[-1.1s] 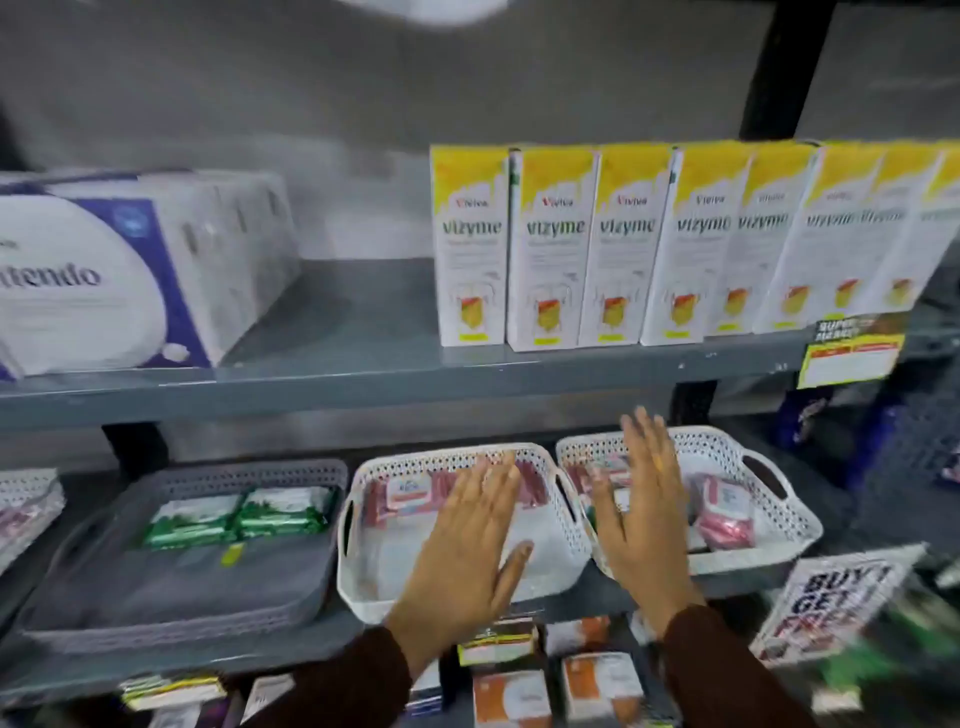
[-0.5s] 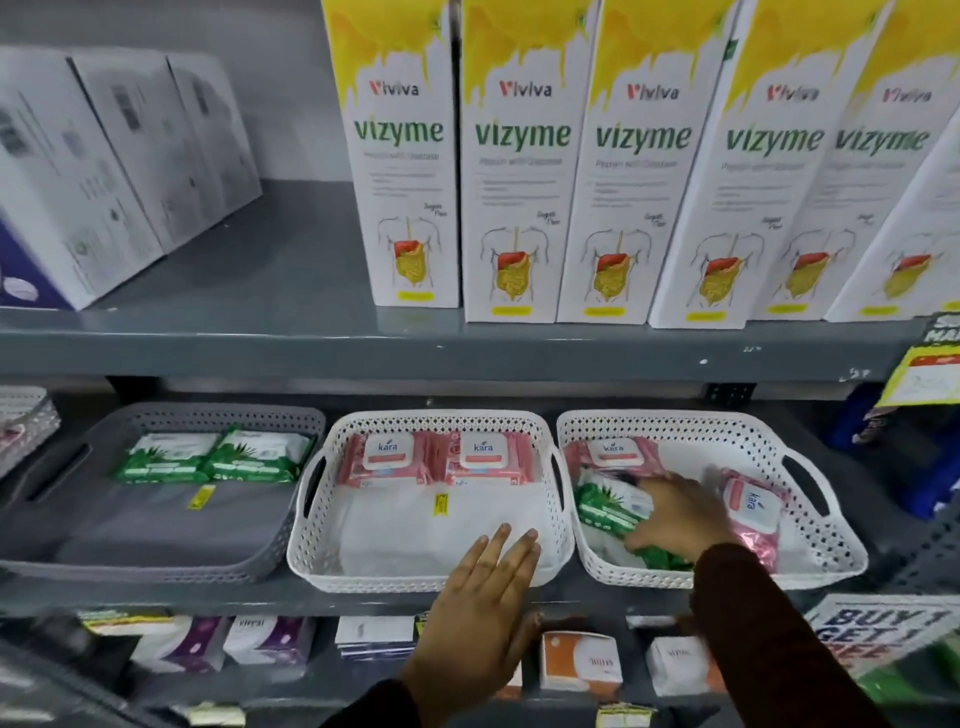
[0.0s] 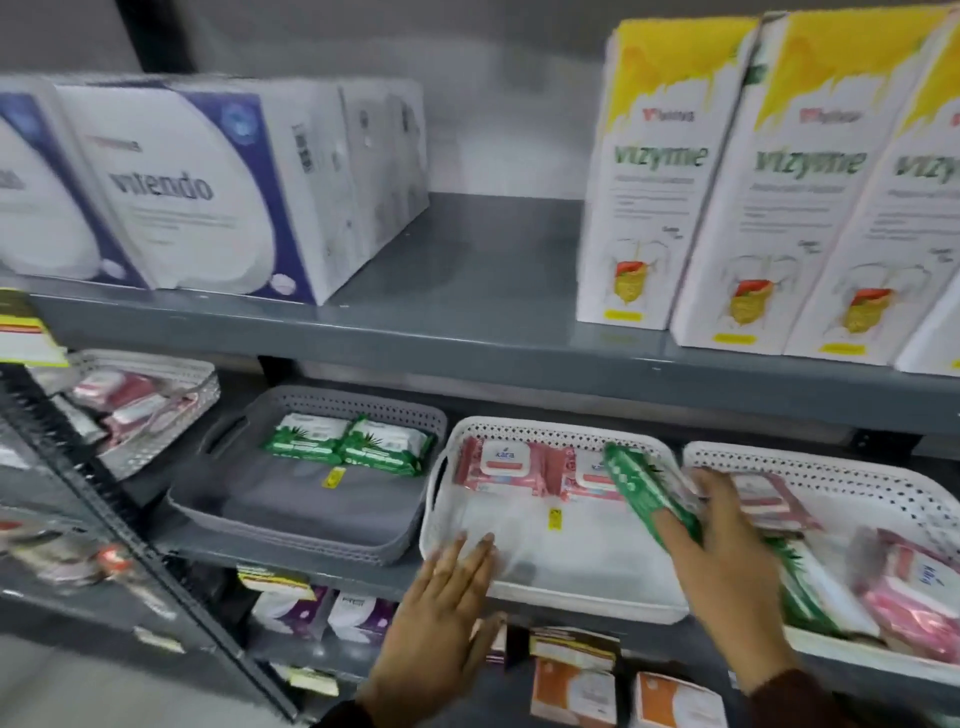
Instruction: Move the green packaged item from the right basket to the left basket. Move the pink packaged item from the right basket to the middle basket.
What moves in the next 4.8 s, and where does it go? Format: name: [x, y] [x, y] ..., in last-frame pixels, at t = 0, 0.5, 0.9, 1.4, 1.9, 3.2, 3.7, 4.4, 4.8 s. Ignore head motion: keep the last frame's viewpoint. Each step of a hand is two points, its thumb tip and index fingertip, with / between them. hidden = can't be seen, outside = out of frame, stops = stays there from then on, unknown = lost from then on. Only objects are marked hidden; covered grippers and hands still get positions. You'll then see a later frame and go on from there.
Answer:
green and white wipes pack: [654, 489] [373, 444] [368, 474] stops
green and white wipes pack: [818, 588] [818, 588] [818, 588] [818, 588] [778, 559] [290, 459] stops
pink Kara wipes pack: [758, 500] [758, 500] [758, 500] [758, 500] [758, 500] [758, 500] [758, 500] [731, 516] [756, 518]
left hand: [501, 617]/[492, 551] [298, 564]/[308, 528] [356, 572]/[361, 537] [599, 621]/[571, 577] [647, 643]/[627, 560] [242, 535]/[226, 486] [472, 587]/[469, 527] [577, 611]/[562, 568] [536, 615]/[524, 576]
right hand: [654, 508]/[686, 477] [336, 474]/[359, 454] [373, 464]/[379, 452] [708, 511]/[723, 502] [776, 591]/[818, 546] [281, 477]/[293, 464] [612, 503]/[613, 484] [720, 528]/[734, 506] [733, 529]/[774, 506]

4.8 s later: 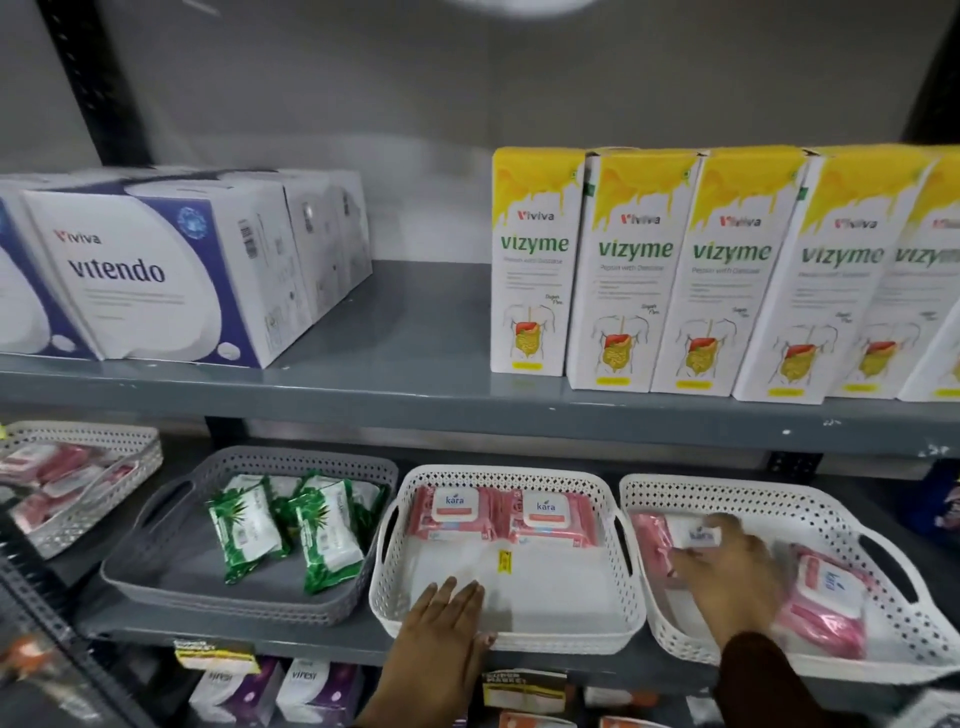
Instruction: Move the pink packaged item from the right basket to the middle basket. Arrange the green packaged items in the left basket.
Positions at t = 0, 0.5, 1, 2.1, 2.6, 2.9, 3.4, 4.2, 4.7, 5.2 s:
green and white wipes pack: [330, 533] [330, 533] [330, 533] [330, 533] [330, 533] [330, 533] [330, 533] [315, 525] [322, 549] [309, 542]
pink Kara wipes pack: [687, 540] [543, 553] [545, 547] [545, 547] [539, 563] [533, 577] [541, 557] stops
pink Kara wipes pack: [823, 599] [823, 599] [820, 577] [444, 550] [458, 562] [460, 568] [457, 559] stops
left hand: [489, 655]/[478, 618] [493, 633]/[474, 577] [579, 640]/[552, 578] [442, 590]/[438, 599] [454, 569]/[468, 529] [452, 568]/[467, 531] [452, 563]/[474, 525] [215, 540]/[267, 512] [220, 546]/[243, 501] [240, 529]/[239, 470]
right hand: [666, 552]/[699, 527] [549, 588]/[531, 546] [785, 589]/[827, 580] [449, 563]/[448, 519] [546, 592]/[540, 539] [532, 592]/[533, 542] [519, 560]/[550, 531] [285, 537]/[318, 491] [295, 576]/[283, 515] [249, 553]/[297, 493]

